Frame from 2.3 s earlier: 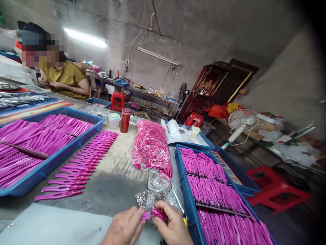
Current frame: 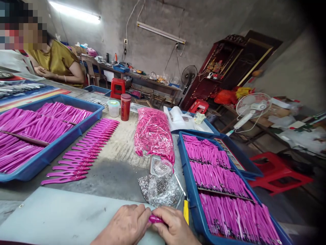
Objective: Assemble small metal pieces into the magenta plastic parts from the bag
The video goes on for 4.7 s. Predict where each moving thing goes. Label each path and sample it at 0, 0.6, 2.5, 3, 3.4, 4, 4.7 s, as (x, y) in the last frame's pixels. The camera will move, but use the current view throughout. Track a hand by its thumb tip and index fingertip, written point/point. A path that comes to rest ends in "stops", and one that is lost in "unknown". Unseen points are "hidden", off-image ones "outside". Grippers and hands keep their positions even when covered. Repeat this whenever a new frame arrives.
magenta plastic clip body: (151, 218) (151, 215) hidden (149, 206) (149, 207) (150, 209) (151, 209)
glossy pink plastic clip tip: (157, 220) (158, 216) hidden (155, 206) (153, 207) stops
right hand: (150, 222)/(152, 226) (151, 219)/(152, 222) (164, 187)/(159, 188) (165, 187)/(162, 194) (160, 203)/(159, 213) stops

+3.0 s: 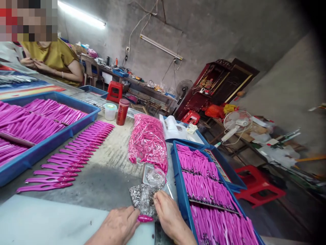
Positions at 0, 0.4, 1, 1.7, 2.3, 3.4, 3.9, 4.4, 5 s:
left hand: (138, 217)/(137, 222) (138, 219)/(137, 225) (136, 222)/(136, 228) (136, 223)/(136, 227) (134, 225)/(136, 228) (138, 222)/(137, 226) stops
right hand: (158, 198)/(154, 206) (152, 215)/(150, 227) (151, 216)/(148, 227) (151, 217)/(147, 228) (151, 218)/(148, 230) (158, 201)/(154, 208) (156, 197)/(153, 203) stops

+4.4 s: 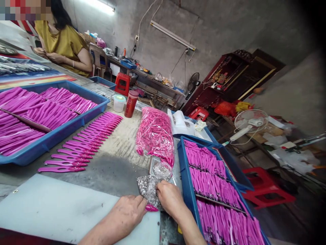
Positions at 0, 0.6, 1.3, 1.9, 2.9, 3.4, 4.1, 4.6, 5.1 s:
right hand: (161, 188)/(158, 193) (161, 188)/(158, 193) (162, 194)/(161, 204) (157, 209)/(155, 219) (155, 210)/(152, 221) (156, 210)/(152, 222) (155, 207)/(151, 219) (154, 209)/(150, 220) (152, 206)/(154, 218)

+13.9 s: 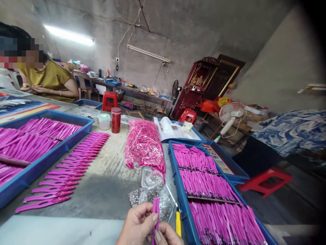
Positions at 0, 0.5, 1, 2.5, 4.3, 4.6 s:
magenta plastic clip body: (155, 216) (155, 218) (154, 219) (145, 201) (148, 211) (138, 196)
left hand: (160, 214)/(157, 220) (160, 215)/(158, 220) (162, 214)/(154, 221) (147, 206)/(147, 214) (149, 214)/(150, 209) (135, 200)/(138, 199)

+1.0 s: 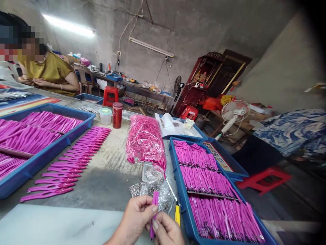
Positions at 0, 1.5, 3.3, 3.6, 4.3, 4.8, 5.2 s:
magenta plastic clip body: (154, 212) (146, 194) (149, 204) (139, 189) (138, 188) (138, 190) (141, 196)
glossy pink plastic clip tip: hidden hidden hidden hidden hidden (138, 174) (150, 190)
left hand: (162, 207)/(154, 214) (148, 199)/(148, 207) (149, 207)/(151, 202) (136, 193)/(139, 192) (133, 190)/(135, 192) (133, 192)/(136, 193) (137, 199)/(140, 200)
right hand: (154, 220)/(149, 231) (151, 197)/(147, 195) unknown

